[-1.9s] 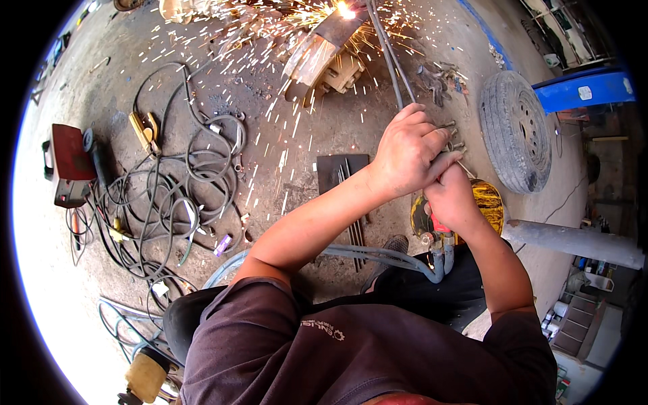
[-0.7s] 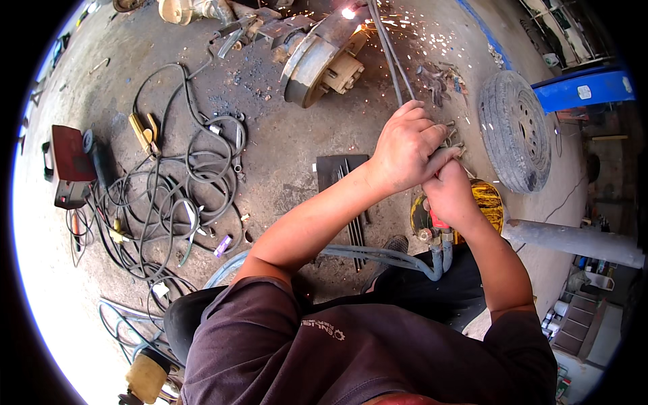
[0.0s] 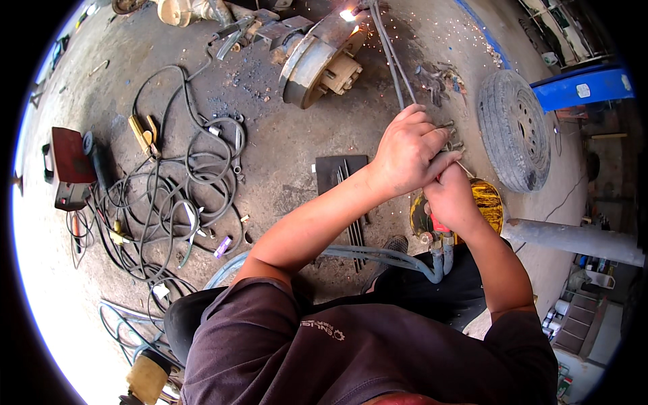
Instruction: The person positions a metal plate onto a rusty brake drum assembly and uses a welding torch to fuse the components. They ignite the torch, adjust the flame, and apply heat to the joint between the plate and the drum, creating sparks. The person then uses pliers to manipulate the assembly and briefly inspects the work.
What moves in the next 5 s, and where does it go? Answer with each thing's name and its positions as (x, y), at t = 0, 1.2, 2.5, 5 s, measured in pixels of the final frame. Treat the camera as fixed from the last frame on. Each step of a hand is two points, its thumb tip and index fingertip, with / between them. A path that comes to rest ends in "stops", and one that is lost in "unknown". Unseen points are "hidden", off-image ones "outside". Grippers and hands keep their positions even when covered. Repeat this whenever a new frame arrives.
red-handled gas torch: (417, 133) (416, 130) (495, 115) (442, 115)
left hand: (454, 160)/(445, 139) (452, 155)/(444, 136) (485, 204)/(466, 192) (204, 260)/(198, 261)
right hand: (421, 174)/(422, 170) (419, 172)/(422, 169) (490, 122)/(488, 135) (417, 195)/(421, 177)

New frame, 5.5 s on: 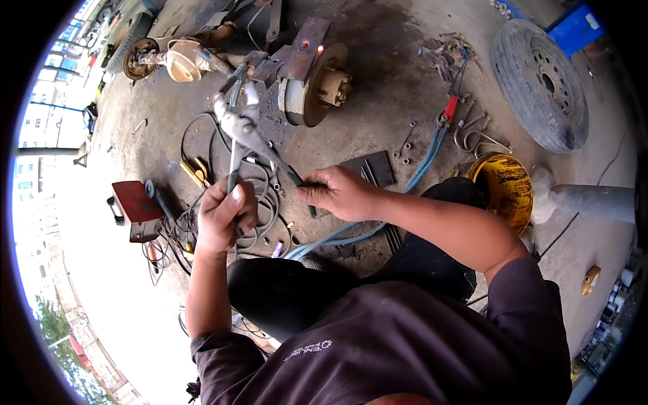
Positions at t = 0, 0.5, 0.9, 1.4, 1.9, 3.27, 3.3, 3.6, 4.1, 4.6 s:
rectangular steel plate with a hole: (305, 49) (305, 49) (305, 49) (305, 49) (310, 44) (401, 78) (397, 88) (390, 113) stops
green-handled pliers: (241, 129) (302, 111) (295, 111) (298, 107) (315, 95) (403, 129) (400, 134) (391, 154) (381, 154) (372, 155)
left hand: (238, 188)/(243, 202) (289, 150)/(299, 160) (280, 142)/(282, 153) (276, 133)/(280, 144) (298, 140)/(315, 131) (385, 156)/(397, 154) (385, 158)/(398, 156) (380, 165)/(391, 167) (382, 178)/(389, 175) (370, 180)/(367, 180)
right hand: (295, 196)/(301, 196) (306, 172)/(299, 171) (312, 178)/(315, 180) (310, 171)/(312, 173) (308, 173)/(314, 176) (343, 256)/(347, 251) (342, 260)/(346, 255) (377, 262)/(382, 257) (381, 268)/(384, 259) (382, 270)/(377, 259)

